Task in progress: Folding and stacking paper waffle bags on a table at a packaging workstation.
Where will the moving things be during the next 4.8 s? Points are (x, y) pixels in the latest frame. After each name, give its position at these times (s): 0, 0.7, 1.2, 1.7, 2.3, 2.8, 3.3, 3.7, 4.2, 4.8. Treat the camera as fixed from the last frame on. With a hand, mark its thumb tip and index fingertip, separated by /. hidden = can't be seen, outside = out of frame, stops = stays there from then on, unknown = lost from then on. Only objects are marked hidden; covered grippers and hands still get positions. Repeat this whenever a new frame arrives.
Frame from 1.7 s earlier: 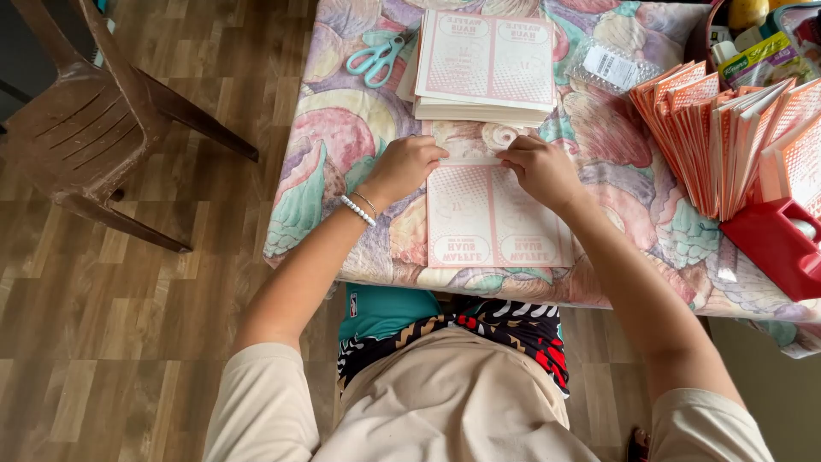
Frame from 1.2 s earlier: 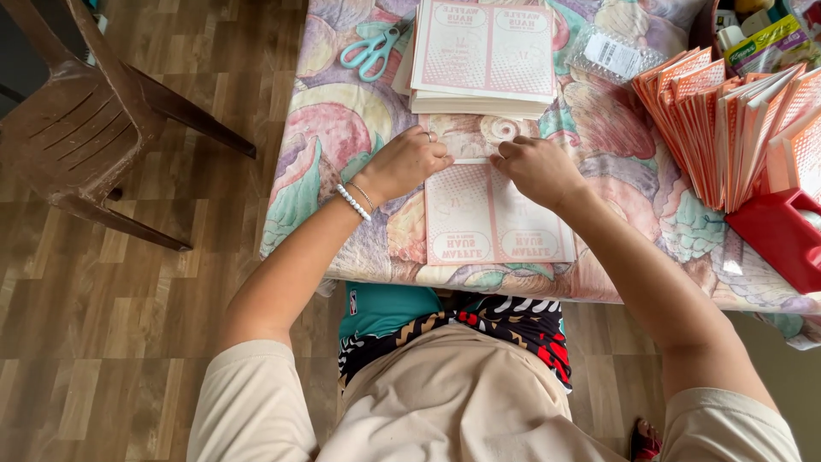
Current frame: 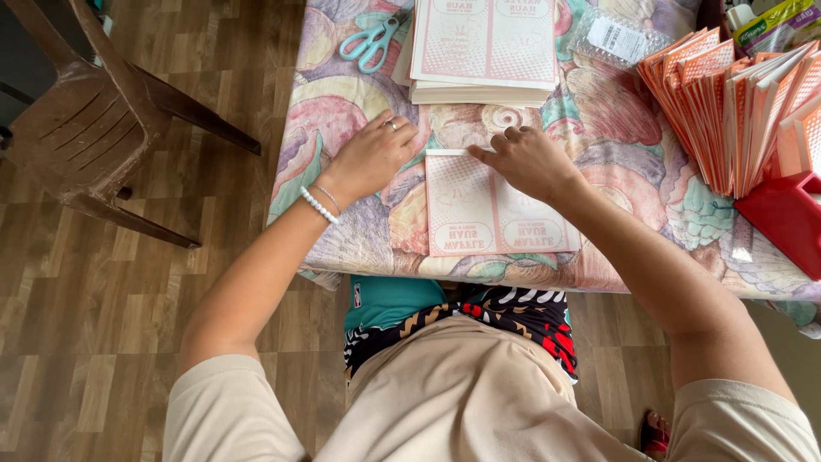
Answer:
left hand: (403, 150)/(410, 147) (441, 175)/(458, 151) (429, 150)/(438, 145) (429, 147)/(440, 140) (428, 152)/(447, 147) (443, 155)/(450, 159) (448, 154)/(446, 161) (452, 174)/(468, 154) (464, 167)/(477, 155) (467, 164)/(486, 150)
right hand: (501, 155)/(477, 149) (502, 155)/(500, 153) (490, 147)/(491, 149) (492, 146)/(489, 149) (493, 146)/(493, 152) (494, 152)/(502, 163) (490, 150)/(494, 162) (511, 147)/(513, 156) (531, 150)/(535, 159) (535, 149)/(538, 164)

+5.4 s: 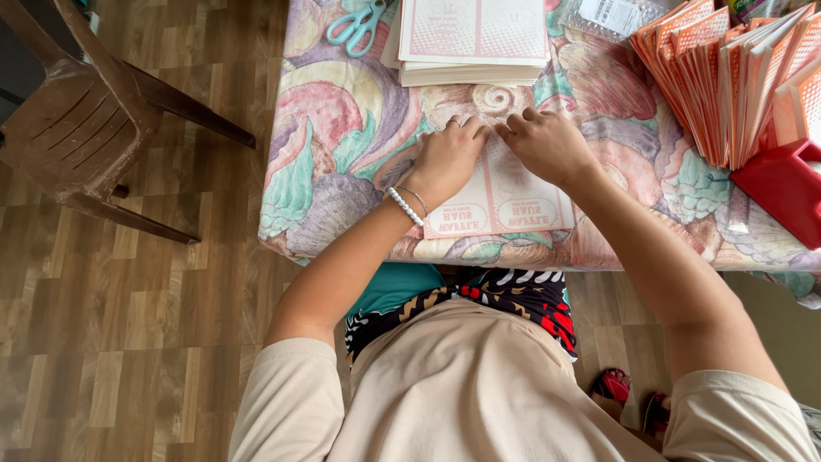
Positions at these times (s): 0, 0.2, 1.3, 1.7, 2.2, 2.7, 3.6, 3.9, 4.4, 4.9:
orange and white paper waffle bag: (493, 181) (493, 179) (495, 179) (494, 180) (494, 180) (496, 117) (503, 165) (508, 201) (506, 185) (504, 191)
left hand: (470, 145)/(481, 139) (473, 146)/(484, 140) (488, 144)/(505, 133) (481, 143)/(507, 127) (504, 138)/(501, 130) (432, 128)/(426, 121) (417, 167)/(436, 161) (425, 182)/(440, 181) (415, 178)/(435, 186) (418, 174)/(435, 187)
right hand: (512, 134)/(515, 137) (525, 129)/(522, 132) (538, 127)/(531, 131) (562, 135)/(550, 126) (604, 153)/(624, 114) (540, 143)/(598, 77) (524, 165)/(547, 158) (545, 191)/(574, 176) (524, 190)/(552, 174) (520, 191)/(553, 161)

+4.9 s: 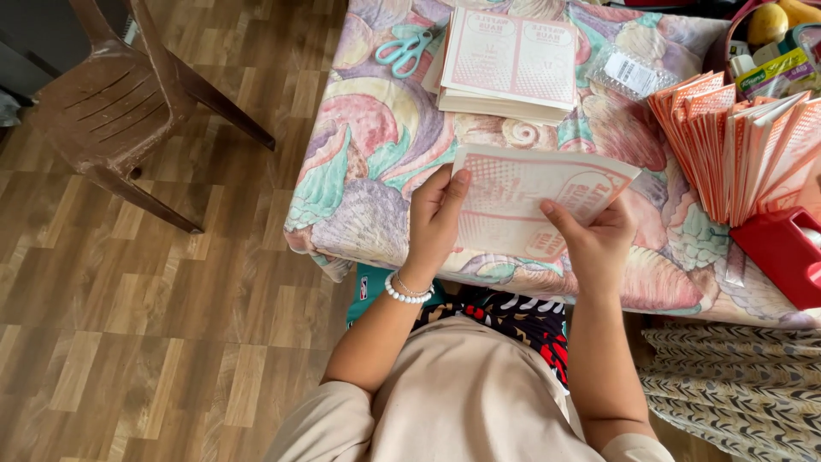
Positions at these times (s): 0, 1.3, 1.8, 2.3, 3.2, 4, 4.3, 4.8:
orange and white paper waffle bag: (534, 201) (496, 217) stops
left hand: (459, 174)/(472, 188) (436, 156)/(445, 147) (436, 155)/(448, 156) (440, 159)/(441, 165) (443, 168)/(448, 155) (444, 167)/(460, 157) (450, 171)/(461, 168) (458, 168)/(473, 158)
right hand: (546, 206)/(579, 182) (471, 160)/(471, 151) (503, 154)/(504, 163) (499, 156)/(505, 169) (496, 159)/(479, 159) (493, 160)/(500, 166) (518, 156)/(521, 163) (519, 156)/(524, 169)

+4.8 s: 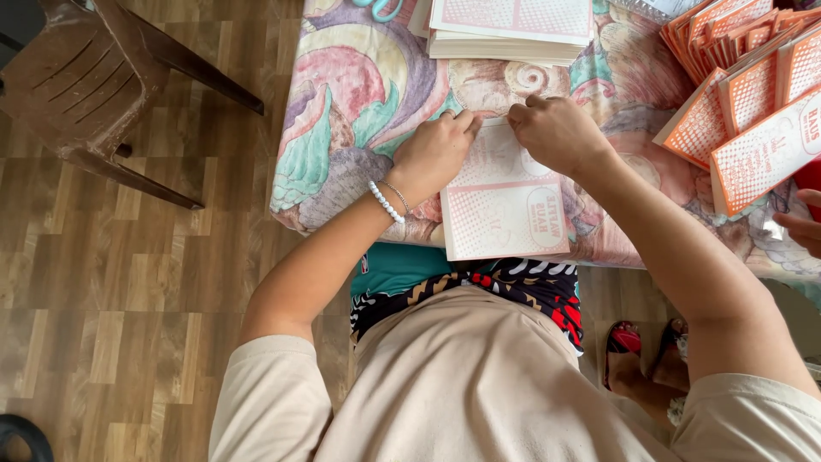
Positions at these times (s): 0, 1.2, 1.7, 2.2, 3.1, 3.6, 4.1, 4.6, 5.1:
orange and white paper waffle bag: (502, 189) (501, 186) (499, 192) (529, 173) (520, 245) (518, 227) (523, 244) (485, 216) (496, 222)
left hand: (456, 138)/(473, 126) (460, 135)/(486, 116) (465, 134)/(468, 125) (442, 165)/(450, 146) (448, 188)/(448, 198) (483, 195)/(480, 134) (484, 219)/(485, 213) (495, 221)/(451, 157) (488, 229)/(477, 188)
right hand: (526, 118)/(532, 133) (557, 119)/(544, 118) (548, 160)/(573, 126) (558, 161)/(575, 149) (627, 282)/(625, 219) (513, 209)/(528, 128) (542, 220)/(553, 189) (528, 211)/(541, 208) (529, 251)/(550, 237)

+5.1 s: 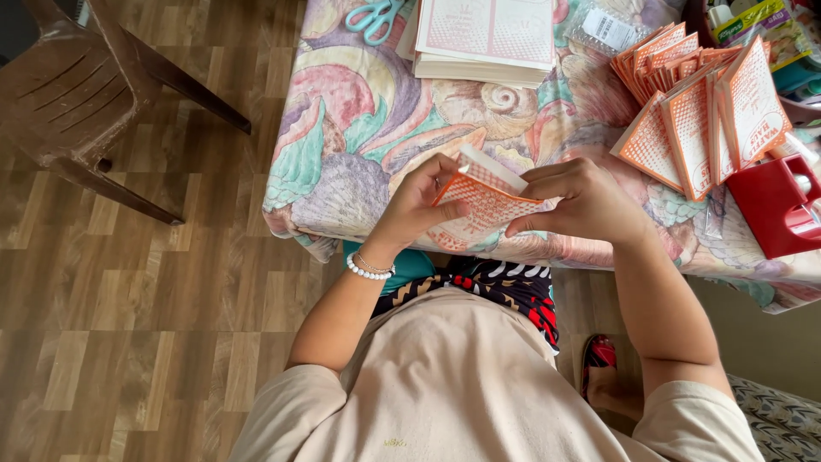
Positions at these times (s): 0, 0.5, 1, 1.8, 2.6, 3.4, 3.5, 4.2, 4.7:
orange and white paper waffle bag: (480, 201) (487, 221) (509, 255) (506, 211) (504, 211) (528, 211) (516, 195) (493, 176) (489, 178)
left hand: (472, 206)/(462, 171) (477, 235)/(470, 228) (497, 223)/(523, 218) (498, 199)/(500, 209) (497, 174)/(495, 156) (480, 174)/(483, 165) (468, 163)/(469, 157) (451, 188)/(463, 170) (450, 202)/(461, 169)
right hand: (509, 227)/(527, 214) (534, 271)/(530, 242) (546, 301)/(592, 262) (538, 206)/(546, 193) (531, 180)/(540, 165) (542, 140)/(554, 101) (523, 127)/(564, 72) (468, 202)/(474, 201) (474, 208)/(471, 206)

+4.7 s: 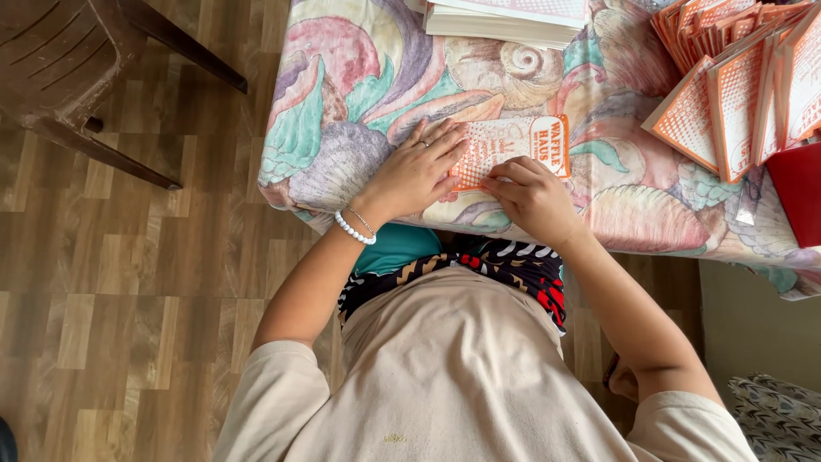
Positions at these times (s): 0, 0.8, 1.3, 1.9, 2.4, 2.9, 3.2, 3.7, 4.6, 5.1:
orange and white paper waffle bag: (505, 153) (509, 154) (505, 153) (505, 151) (506, 153) (518, 142) (519, 147) (548, 117) (641, 79) (588, 92)
bunch of folded orange waffle bags: (803, 77) (803, 77) (803, 77) (803, 77) (803, 77) (803, 77) (803, 77) (800, 74) (641, 89) (582, 88)
left hand: (460, 178)/(474, 142) (462, 190)/(470, 144) (459, 191)/(467, 140) (456, 191)/(468, 142) (457, 193)/(467, 145) (468, 180)/(477, 133) (486, 174)/(483, 108) (526, 102)/(533, 88) (654, 50)/outside (569, 94)/(579, 40)
right hand: (487, 186)/(484, 184) (487, 190)/(486, 189) (474, 145)/(470, 125) (542, 147)/(558, 118) (516, 186)/(520, 185) (561, 117)/(561, 110) (706, 63)/(728, 25) (810, 53)/outside (605, 103)/(626, 92) (583, 116)/(607, 80)

